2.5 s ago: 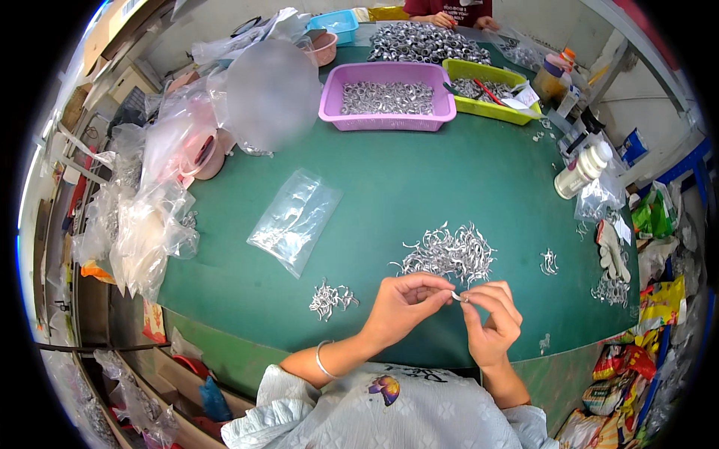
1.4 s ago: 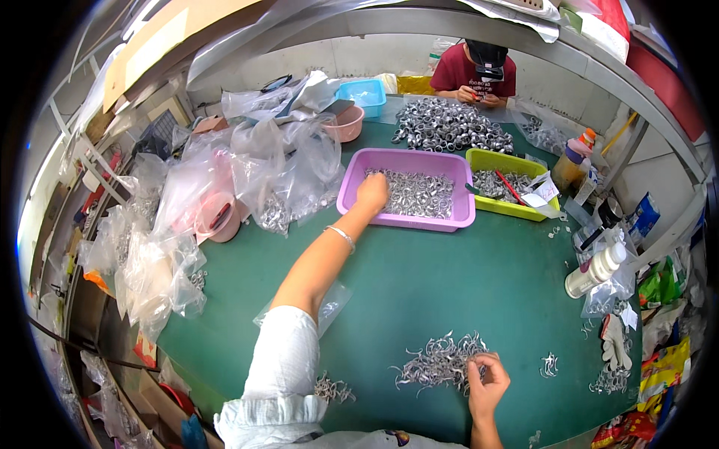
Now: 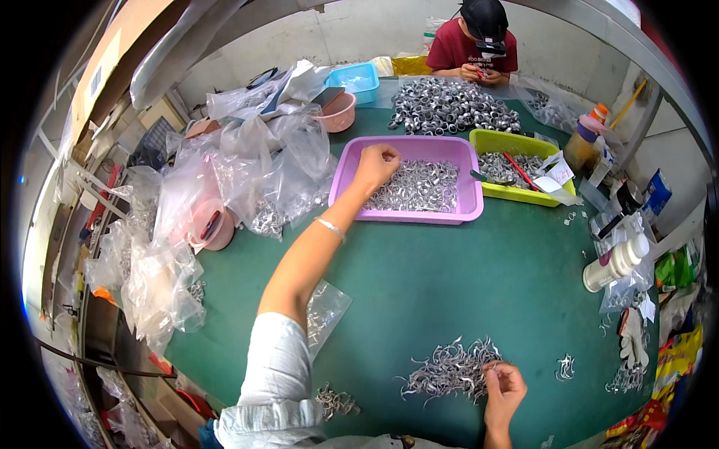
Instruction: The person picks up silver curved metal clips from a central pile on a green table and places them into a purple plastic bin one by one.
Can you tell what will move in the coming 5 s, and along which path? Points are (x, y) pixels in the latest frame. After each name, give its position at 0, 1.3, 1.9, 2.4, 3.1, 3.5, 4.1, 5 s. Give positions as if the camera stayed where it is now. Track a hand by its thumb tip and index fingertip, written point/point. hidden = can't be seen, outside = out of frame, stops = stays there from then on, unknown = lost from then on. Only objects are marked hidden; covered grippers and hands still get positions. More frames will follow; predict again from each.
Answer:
silver curved metal clip: hidden (474, 446) (479, 447) outside (594, 338) hidden hidden hidden
left hand: (399, 161)/(400, 159) (469, 440)/(487, 429) (462, 441)/(473, 430) (461, 448)/(469, 435) (429, 419)/(447, 402) (420, 416)/(434, 399) (470, 433)/(478, 423) (457, 442)/(468, 437)
right hand: (488, 372)/(492, 370) (483, 442)/outside (495, 446)/(479, 442) outside/(485, 446) (598, 340)/(597, 344) (600, 334)/(602, 325) (497, 428)/(493, 405) (492, 439)/(498, 427)

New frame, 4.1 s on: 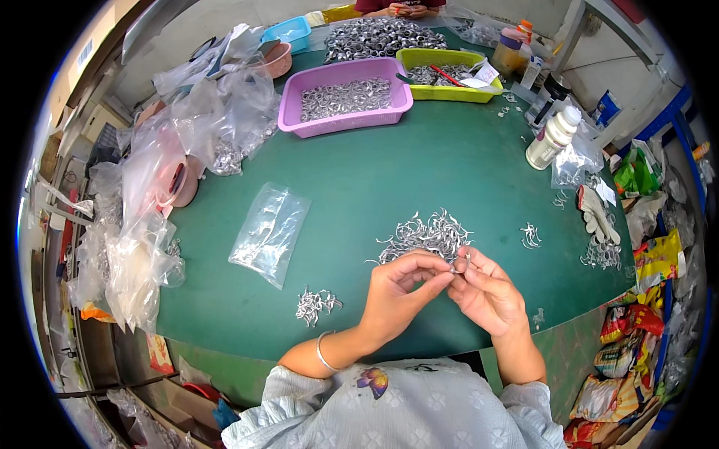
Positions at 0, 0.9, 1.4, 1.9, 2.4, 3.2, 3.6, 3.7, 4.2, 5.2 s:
silver curved metal clip: hidden hidden hidden hidden hidden hidden (444, 287) (446, 294) (452, 308) (460, 312)
left hand: (446, 280)/(450, 266) (436, 289)/(443, 276) (435, 294)/(440, 283) (440, 293)/(445, 283) (351, 111)/(340, 99) (406, 292)/(412, 265) (434, 290)/(437, 276) (434, 295)/(438, 282) (432, 306)/(441, 299) (434, 320)/(443, 310)
right hand: (472, 272)/(460, 249) (470, 278)/(470, 261) (467, 287)/(469, 270) (458, 282)/(462, 265) (445, 251)/(440, 240) (465, 239)/(466, 237) (452, 294)/(455, 286) (452, 303)/(454, 293) (459, 310)/(460, 303) (464, 316)/(467, 305)

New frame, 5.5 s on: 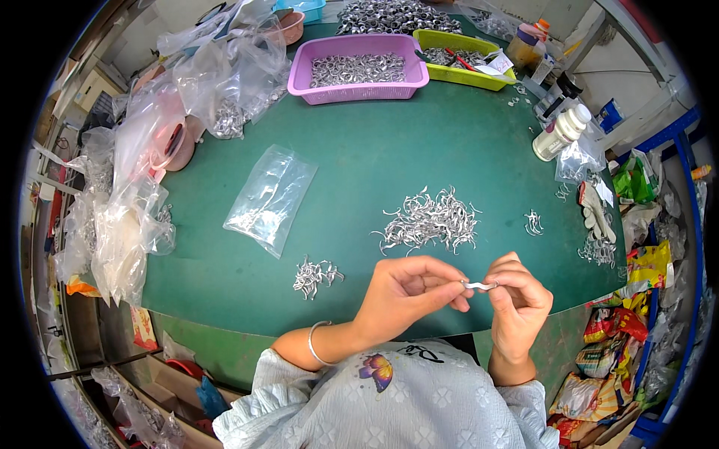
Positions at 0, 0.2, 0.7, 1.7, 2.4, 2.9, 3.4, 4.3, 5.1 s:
silver curved metal clip: (480, 286) (481, 287) (483, 288) (474, 288) (474, 301) (479, 308) (479, 301) (474, 292) hidden
left hand: (455, 289)/(462, 281) (454, 289)/(462, 285) (457, 290)/(463, 286) (454, 296)/(467, 284) (454, 310)/(468, 293) (455, 308)/(463, 298) (454, 294)/(460, 297) (449, 296)/(455, 289) (336, 281)/(331, 278)
right hand: (483, 290)/(488, 279) (487, 289)/(489, 278) (483, 290)/(486, 280) (476, 300)/(487, 292) (478, 311)/(480, 312) (472, 312)/(486, 301) (491, 300)/(483, 295) (485, 293)/(476, 286) (456, 254)/(453, 248)

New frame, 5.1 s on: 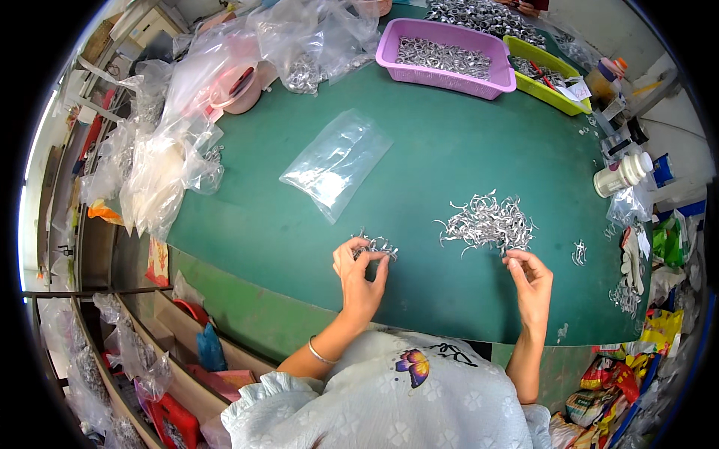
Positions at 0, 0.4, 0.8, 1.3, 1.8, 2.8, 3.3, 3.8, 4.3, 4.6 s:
silver curved metal clip: hidden hidden hidden (498, 264) (507, 280) (514, 296) stops
left hand: (386, 260)/(383, 256) (375, 257)/(370, 245) (379, 260)/(377, 248) (478, 279)/(482, 257) (485, 282)/(493, 272) (492, 290)/(504, 283) (491, 296)/(502, 282) (500, 311)/(509, 296) (495, 297)/(501, 287) (494, 295)/(497, 290)
right hand: (509, 262)/(507, 255) (499, 249)/(502, 240) (483, 238)/(485, 234) (505, 261)/(501, 251) (510, 284)/(511, 273) (515, 302)/(523, 294) (520, 296)/(525, 288) (529, 295)/(517, 290) (537, 294)/(519, 295) (536, 295)/(519, 302)

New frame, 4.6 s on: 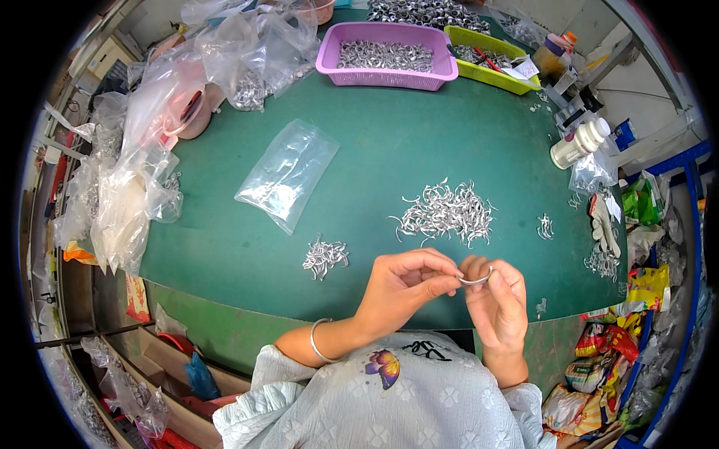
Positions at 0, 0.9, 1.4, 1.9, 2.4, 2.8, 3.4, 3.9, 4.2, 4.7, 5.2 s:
silver curved metal clip: (475, 281) (468, 267) (471, 263) (592, 237) hidden hidden hidden hidden hidden hidden hidden
silver curved metal clip: hidden hidden hidden hidden hidden hidden hidden (482, 253) (494, 268) (500, 284) (498, 290)
left hand: (453, 282)/(456, 276) (449, 268)/(456, 265) (457, 266)/(462, 251) (443, 257)/(449, 241) (432, 244)/(437, 232) (433, 240)/(437, 228) (436, 246)/(443, 224) (471, 259)/(475, 243) (472, 269)/(478, 260) (478, 282)/(486, 275) (477, 297)/(490, 281)
right hand: (497, 275)/(480, 285) (485, 266)/(475, 279) (488, 263)/(488, 258) (591, 238)/(592, 239) (608, 214)/(609, 216) (607, 211)/(609, 214) (494, 214)/(496, 207) (493, 257)/(495, 249) (495, 271)/(507, 257) (499, 287)/(505, 282) (496, 301)/(509, 295)

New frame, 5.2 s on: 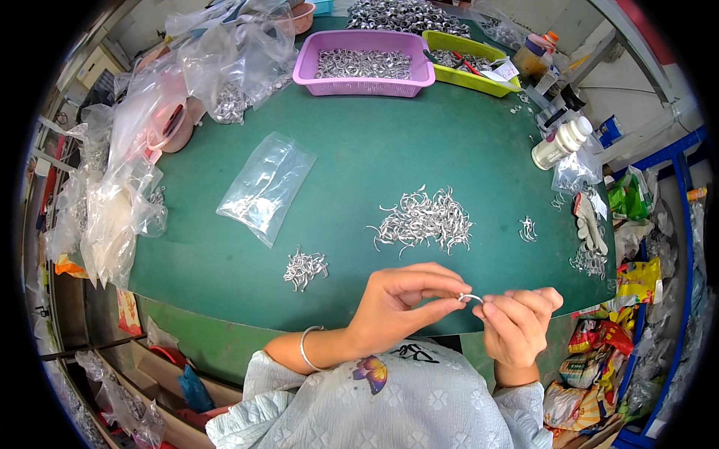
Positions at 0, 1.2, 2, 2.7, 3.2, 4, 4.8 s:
silver curved metal clip: (473, 297) (501, 305) (495, 295) (491, 293) (481, 295) hidden hidden
left hand: (451, 305)/(464, 289) (481, 300)/(493, 296) (468, 292)/(479, 289) (469, 289)/(481, 289) (461, 280)/(477, 287) (323, 280)/(323, 272) (431, 267)/(433, 248)
right hand: (472, 308)/(484, 302) (521, 311)/(513, 305) (504, 296)/(500, 292) (510, 293)/(498, 294) (488, 303)/(486, 298) (476, 219)/(474, 211) (445, 257)/(441, 251)

